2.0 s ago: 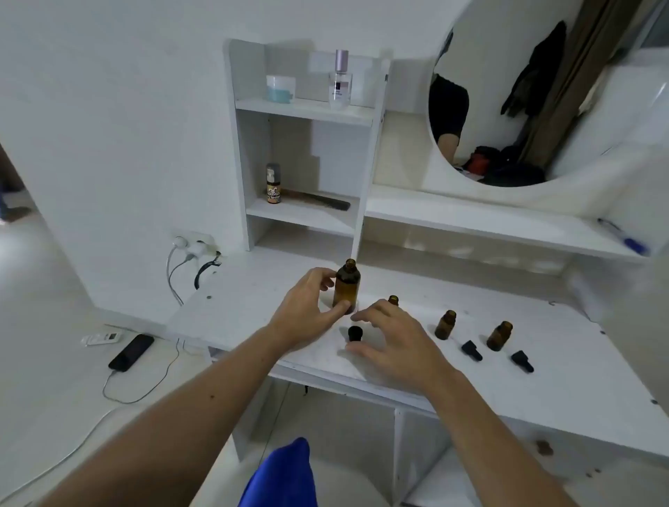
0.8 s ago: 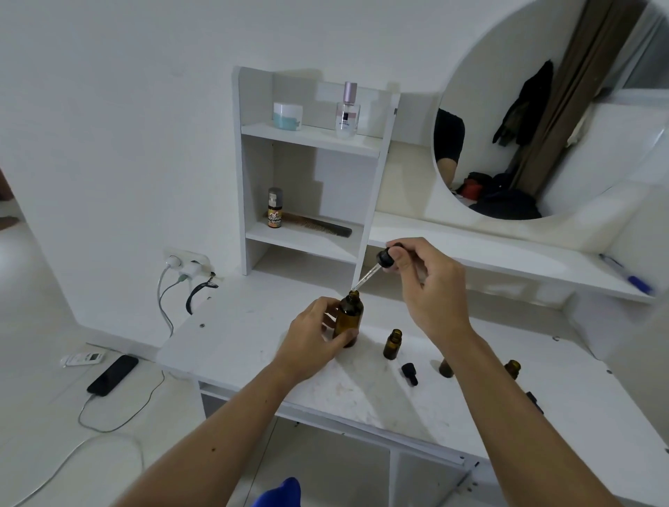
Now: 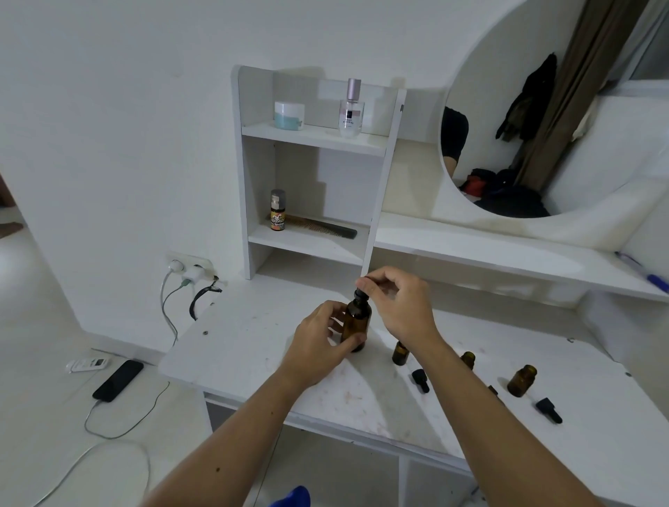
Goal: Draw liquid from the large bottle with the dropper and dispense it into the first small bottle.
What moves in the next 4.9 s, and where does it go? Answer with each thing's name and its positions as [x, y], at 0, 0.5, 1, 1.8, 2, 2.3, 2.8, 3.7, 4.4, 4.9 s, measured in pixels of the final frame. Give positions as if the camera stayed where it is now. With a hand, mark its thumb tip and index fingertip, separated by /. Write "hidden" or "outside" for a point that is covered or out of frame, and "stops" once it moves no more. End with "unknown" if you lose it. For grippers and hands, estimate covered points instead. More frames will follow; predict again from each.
large glass dropper with black cap: [362, 296] [361, 296] [372, 269] [439, 296] [432, 304] [432, 304] [424, 313] [407, 268] [362, 290] [360, 298]
left hand: [362, 334]/[348, 311] [362, 333]/[348, 310] [361, 334]/[348, 310] [409, 368]/[390, 332] [414, 357]/[396, 326] [410, 355]/[402, 338] [408, 355]/[402, 339] [373, 359]/[356, 343] [356, 342]/[346, 315] [357, 341]/[345, 313]
right hand: [361, 280]/[364, 284] [359, 281]/[362, 285] [378, 253]/[375, 253] [450, 280]/[449, 277] [442, 288]/[438, 287] [441, 289]/[439, 289] [431, 299]/[429, 303] [420, 255]/[420, 250] [363, 275]/[365, 278] [362, 284]/[361, 289]

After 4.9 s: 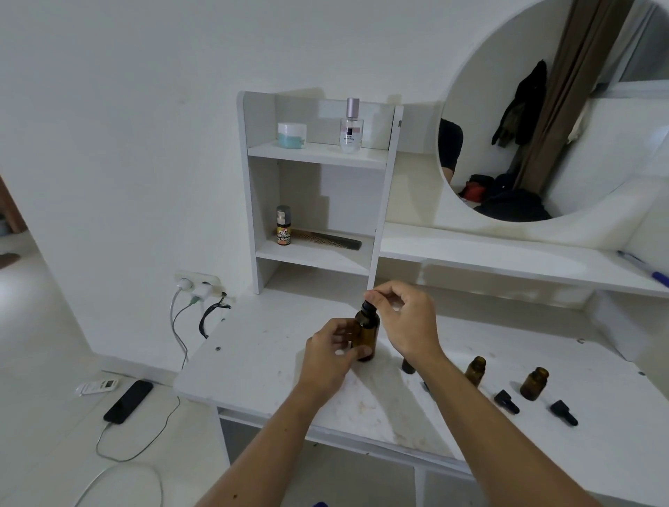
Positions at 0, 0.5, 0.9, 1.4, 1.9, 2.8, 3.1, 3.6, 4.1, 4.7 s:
large glass dropper with black cap: [369, 307] [380, 283] [407, 269] [441, 308] [434, 327] [441, 299] [409, 277] [393, 270] [373, 294] [371, 304]
left hand: [368, 350]/[355, 323] [366, 351]/[353, 324] [372, 354]/[344, 324] [414, 370]/[395, 347] [413, 361]/[409, 347] [408, 370]/[393, 344] [370, 352]/[350, 335] [372, 345]/[354, 321] stops
right hand: [370, 294]/[369, 299] [387, 269]/[385, 268] [418, 253]/[417, 251] [452, 293]/[450, 291] [440, 311]/[439, 318] [452, 286]/[451, 282] [423, 263]/[421, 259] [403, 256]/[400, 254] [377, 280]/[375, 278] [373, 289]/[372, 292]

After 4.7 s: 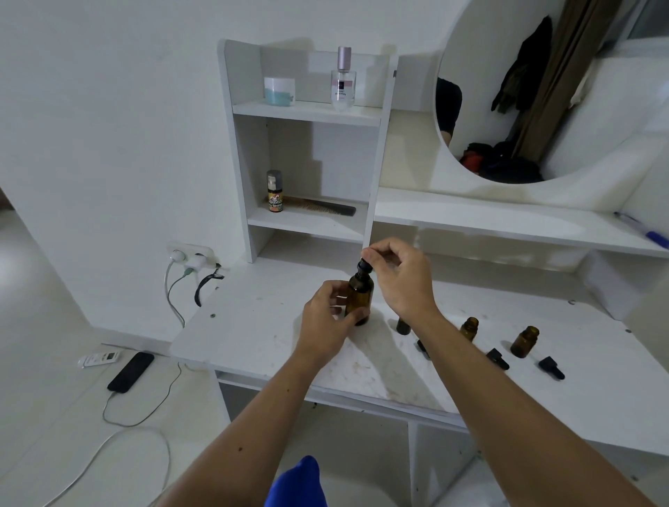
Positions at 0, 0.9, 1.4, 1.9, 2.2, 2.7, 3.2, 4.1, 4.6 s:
large glass dropper with black cap: [365, 268] [427, 248] [439, 272] [426, 282] [424, 276] [426, 279] [420, 245] [378, 236] [364, 270]
left hand: [365, 309]/[348, 287] [369, 317]/[345, 301] [417, 328]/[399, 303] [411, 325]/[407, 312] [409, 325]/[405, 311] [407, 325]/[404, 309] [380, 317]/[365, 315] [367, 310]/[348, 286] [366, 310]/[348, 286]
right hand: [367, 252]/[366, 255] [438, 232]/[438, 231] [454, 257]/[453, 253] [433, 265]/[432, 267] [432, 261]/[430, 259] [438, 264]/[435, 261] [432, 231]/[429, 227] [385, 223]/[384, 219] [367, 256]/[366, 252]

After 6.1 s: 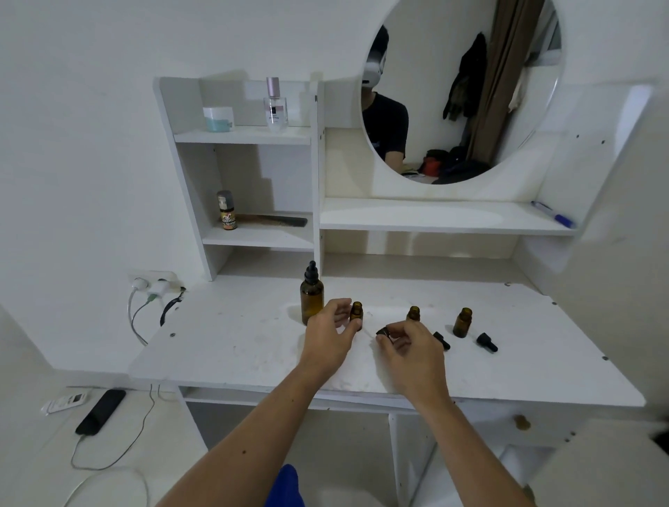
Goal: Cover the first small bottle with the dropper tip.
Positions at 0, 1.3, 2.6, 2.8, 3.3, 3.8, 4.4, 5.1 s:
small dropper with black cap: [383, 335] [357, 298] [358, 302] [358, 303] [358, 303] [359, 303] [358, 302] hidden
left hand: [360, 320]/[349, 300] [356, 323]/[353, 308] [355, 324]/[352, 309] [357, 324]/[352, 310] [356, 324]/[352, 310] [357, 325]/[353, 311] [357, 323]/[351, 308] [323, 316]/[305, 306]
right hand: [381, 337]/[384, 334] [366, 296]/[352, 290] [358, 307]/[356, 300] [360, 304]/[359, 291] [362, 304]/[354, 290] [350, 303]/[364, 303] [349, 301]/[363, 294] [320, 279]/[329, 266]

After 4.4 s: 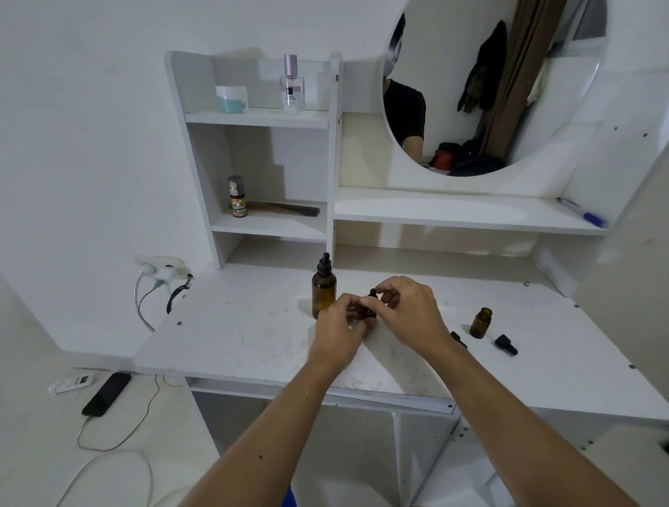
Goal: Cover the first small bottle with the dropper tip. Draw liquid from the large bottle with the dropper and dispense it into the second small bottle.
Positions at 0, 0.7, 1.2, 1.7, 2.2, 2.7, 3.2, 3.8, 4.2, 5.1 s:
large glass dropper with black cap: [325, 266] [325, 266] [324, 270] [325, 269] [330, 248] [370, 224] [451, 264] [453, 282] [443, 283] [448, 277]
left hand: [370, 319]/[364, 304] [336, 311]/[317, 299] [327, 306]/[314, 286] [328, 304]/[313, 283] [328, 303]/[314, 283] [333, 308]/[299, 289] [421, 337]/[401, 312] [428, 324]/[424, 308] [424, 323]/[424, 310] [428, 327]/[412, 303]
right hand: [363, 296]/[377, 289] [334, 272]/[344, 259] [321, 255]/[322, 256] [323, 254]/[321, 256] [333, 234]/[331, 232] [378, 211]/[375, 206] [464, 252]/[462, 246] [466, 273]/[463, 269] [453, 273]/[448, 272] [457, 264]/[455, 259]

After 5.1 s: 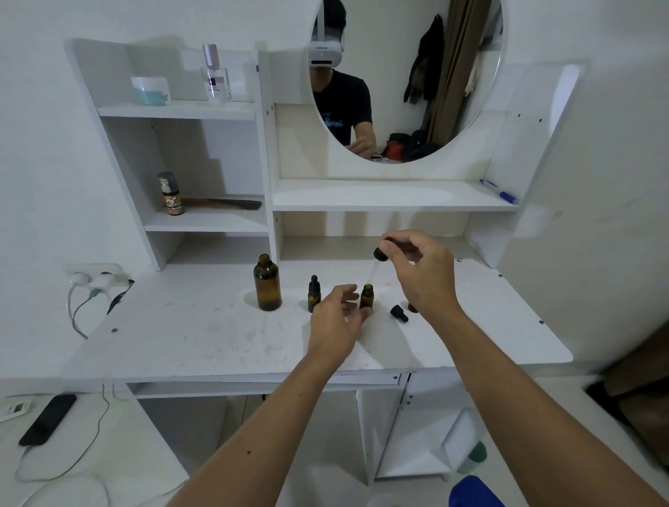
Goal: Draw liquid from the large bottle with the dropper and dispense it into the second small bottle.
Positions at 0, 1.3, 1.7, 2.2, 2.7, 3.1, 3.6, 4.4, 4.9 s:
large glass dropper with black cap: [379, 257] [260, 245] [264, 259] [262, 255] [275, 217] [324, 228] [390, 246] [376, 265] [375, 264]
left hand: [368, 306]/[354, 285] [274, 295]/[258, 276] [274, 295]/[257, 276] [275, 298]/[257, 278] [282, 304]/[248, 279] [318, 317]/[288, 298] [374, 315]/[351, 287] [368, 302]/[363, 288] [366, 302]/[362, 289]
right hand: [385, 244]/[383, 240] [259, 232]/[258, 230] [261, 247]/[264, 248] [260, 241]/[260, 241] [277, 199]/[280, 196] [328, 212]/[331, 207] [396, 231]/[396, 227] [380, 254]/[378, 255] [379, 253]/[378, 251]

